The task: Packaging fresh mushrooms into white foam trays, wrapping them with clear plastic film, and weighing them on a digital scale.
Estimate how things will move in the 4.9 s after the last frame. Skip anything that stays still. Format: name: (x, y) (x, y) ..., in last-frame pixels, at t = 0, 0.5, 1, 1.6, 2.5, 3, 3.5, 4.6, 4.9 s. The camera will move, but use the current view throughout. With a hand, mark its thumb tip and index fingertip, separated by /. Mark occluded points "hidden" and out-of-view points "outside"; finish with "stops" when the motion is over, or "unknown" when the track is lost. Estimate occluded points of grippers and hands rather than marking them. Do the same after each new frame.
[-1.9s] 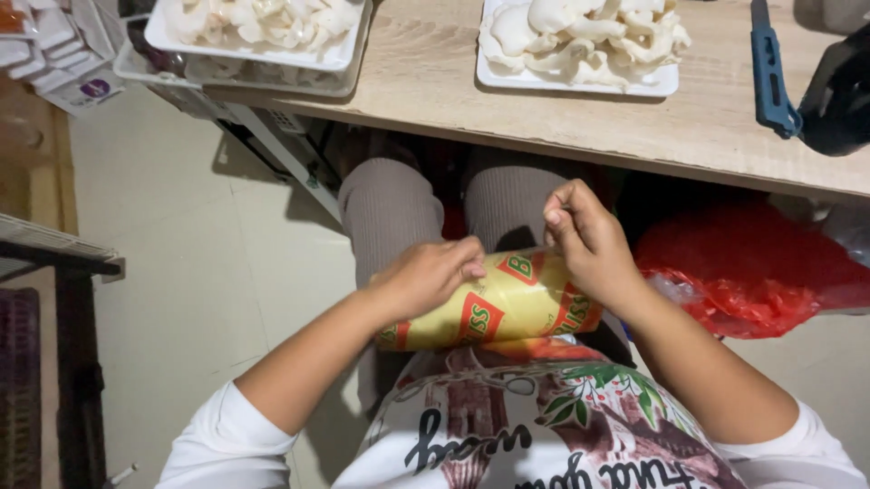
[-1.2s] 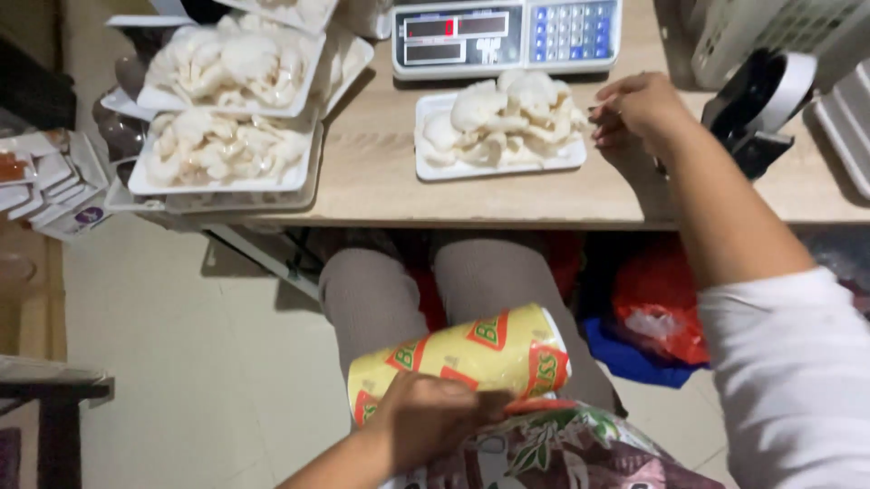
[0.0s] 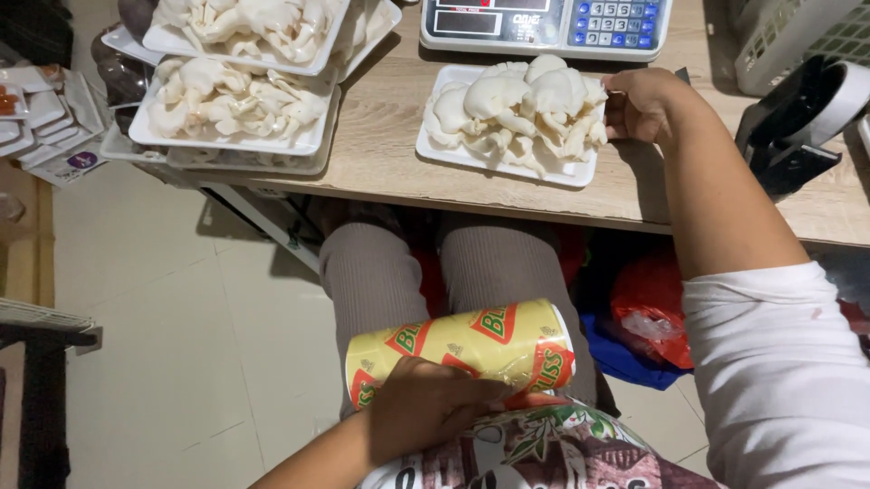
white foam tray of oyster mushrooms: (511, 120) (509, 126) (487, 163) (433, 254) (417, 300) (430, 338) (431, 335) (417, 334) (422, 330)
yellow roll of cling film: (459, 356) (464, 354) (465, 351) (332, 366) (327, 391) stops
left hand: (482, 400)/(505, 394) (489, 402)/(511, 389) (494, 419)/(518, 396) (514, 420)/(515, 432) (503, 425)/(496, 384) (445, 216)/(459, 205) (437, 200)/(457, 196) (449, 206)/(470, 209) (432, 219)/(439, 240)
right hand: (608, 82)/(599, 90) (597, 89)/(573, 87) (586, 106)/(573, 105) (517, 195)/(502, 198) (490, 232)/(475, 238) (487, 254)/(473, 259) (484, 246)/(463, 248) (463, 222)/(451, 234) (477, 228)/(477, 235)

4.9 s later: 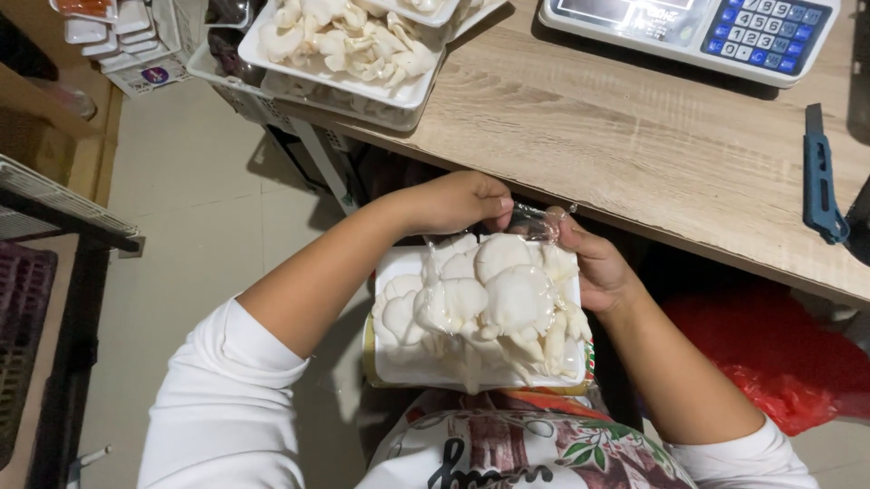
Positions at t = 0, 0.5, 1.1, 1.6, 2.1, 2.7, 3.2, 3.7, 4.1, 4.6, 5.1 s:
white foam tray of oyster mushrooms: (478, 312) (480, 320) stops
left hand: (513, 205)/(513, 228) (520, 214)/(511, 240) (518, 209)/(508, 235) (521, 207)/(514, 233) (525, 204)/(519, 231) (507, 237)/(481, 244) (434, 260)/(459, 234) (418, 224)/(415, 225) (399, 203)/(419, 208) (432, 286)/(425, 286) (372, 238)/(380, 247)
right hand: (557, 224)/(554, 232) (599, 198)/(595, 210) (589, 193)/(590, 206) (589, 173)/(578, 184) (553, 206)/(546, 235) (541, 224)/(544, 246) (549, 222)/(547, 246) stops

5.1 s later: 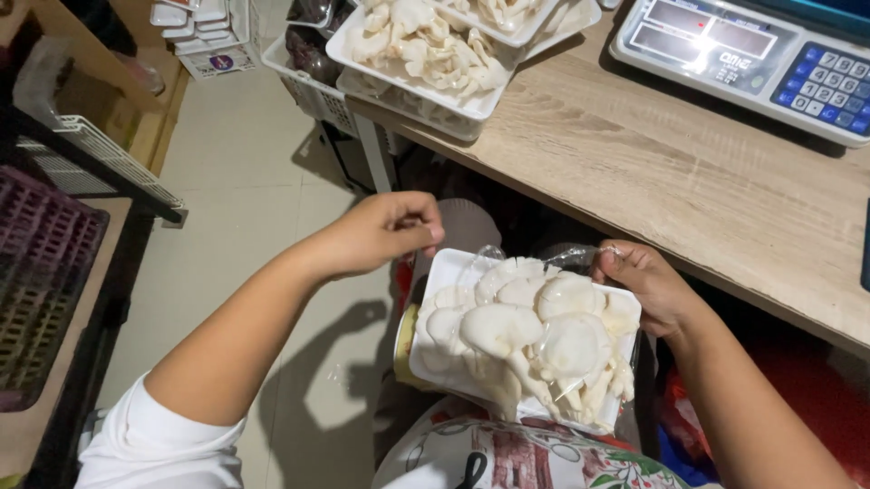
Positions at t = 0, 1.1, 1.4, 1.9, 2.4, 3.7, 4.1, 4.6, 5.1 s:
left hand: (434, 238)/(440, 248) (463, 302)/(462, 298) (445, 291)/(443, 291) (431, 255)/(436, 262) (435, 253)/(446, 262) (451, 241)/(458, 250) (467, 252)/(471, 236) (449, 224)/(442, 194) (457, 214)/(466, 199)

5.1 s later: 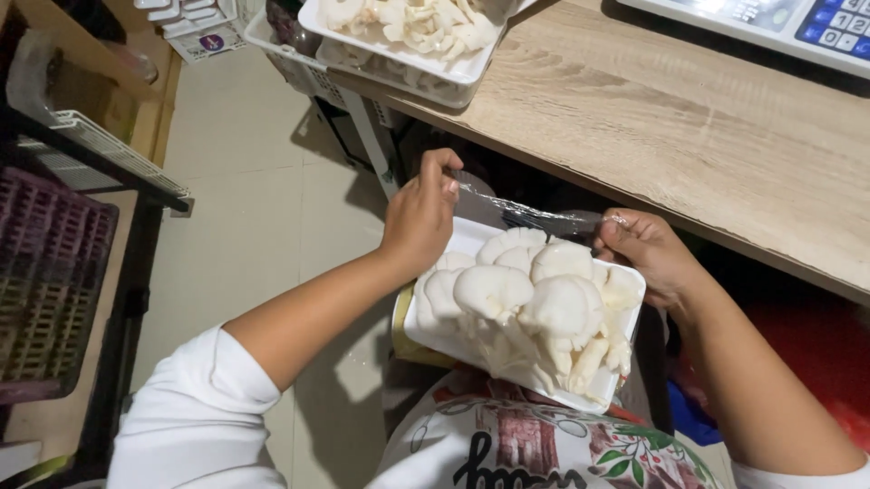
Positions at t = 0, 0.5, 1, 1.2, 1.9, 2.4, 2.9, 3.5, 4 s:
white foam tray of oyster mushrooms: (525, 312) (521, 314) (529, 305) (531, 308) (517, 333) (517, 338) (521, 343) (523, 341) (529, 345)
left hand: (447, 185)/(454, 169) (434, 195)/(430, 173) (438, 199)/(434, 178) (449, 198)/(444, 176) (437, 273)/(446, 253) (447, 285)/(457, 287) (431, 292)/(455, 307) (444, 292)/(458, 275) (422, 278)/(476, 275)
right hand: (601, 222)/(597, 241) (593, 227)/(593, 252) (601, 191)/(605, 222) (613, 203)/(617, 229) (599, 274)/(606, 293) (604, 295)/(589, 302) (625, 290)/(617, 335) (634, 288)/(619, 335) (642, 292)/(639, 340)

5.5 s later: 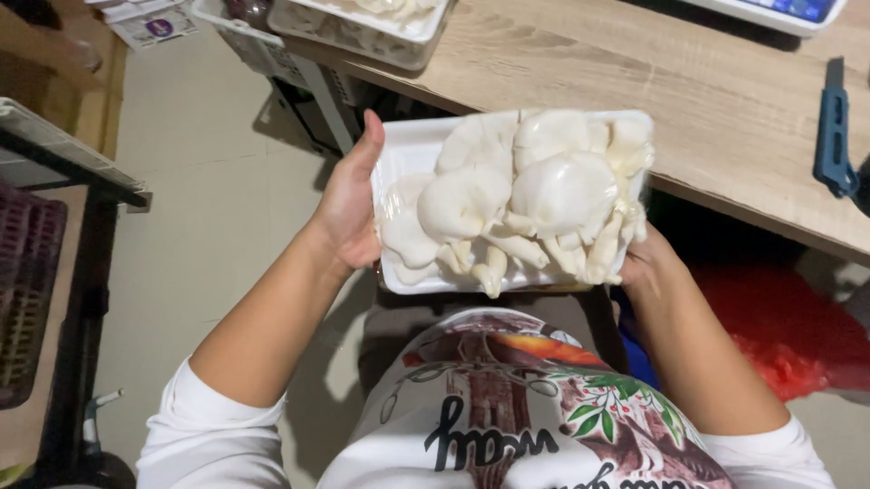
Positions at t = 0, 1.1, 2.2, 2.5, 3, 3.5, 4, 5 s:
white foam tray of oyster mushrooms: (511, 201) (516, 309) (527, 314) (524, 322) (520, 319) (511, 314) (514, 315) (509, 332)
yellow roll of cling film: hidden (525, 214) (558, 192) (574, 209) stops
blue utility knife: (833, 132) (833, 132) (833, 132) (833, 132) (833, 132) (833, 132) (833, 132) (679, 163)
left hand: (382, 104)/(465, 131) (427, 235)/(478, 269) (435, 238)/(465, 276) (431, 246)/(436, 304) (416, 223)/(495, 264) (456, 228)/(484, 261) (459, 231)/(489, 266) (440, 247)/(476, 274)
right hand: (575, 205)/(569, 192) (638, 224)/(634, 196) (649, 204)/(553, 209) (589, 235)/(551, 254) (585, 244)/(554, 258) (589, 255)/(552, 269) (595, 247)/(553, 267) (761, 186)/(722, 151)

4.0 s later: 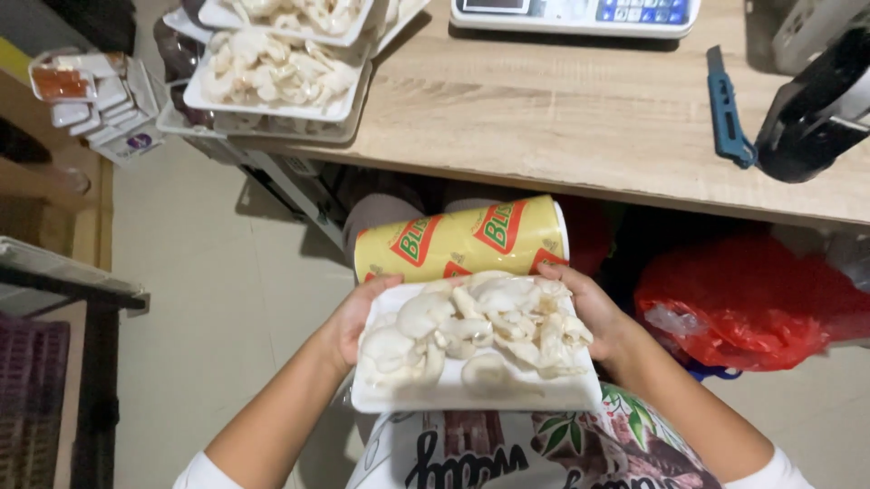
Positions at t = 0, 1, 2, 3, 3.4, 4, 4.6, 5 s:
white foam tray of oyster mushrooms: (476, 342) (477, 360) (469, 352) (464, 363) (454, 367) (449, 348) (466, 351) (472, 322)
blue utility knife: (726, 111) (581, 174) (505, 238) (742, 106) (566, 213) (485, 249) (382, 234) (641, 106)
left hand: (408, 275)/(444, 301) (395, 293)/(436, 310) (397, 283)/(430, 307) (386, 294)/(434, 311) (380, 297)/(424, 309) (380, 296)/(416, 308) (379, 295)/(420, 309) (352, 240)/(415, 241)
right hand: (535, 262)/(504, 288) (658, 178)/(616, 155) (535, 212)/(511, 221) (731, 148)/(716, 140) (605, 220)/(573, 201) (483, 265)/(464, 260) (411, 240)/(383, 222) (650, 131)/(647, 105)

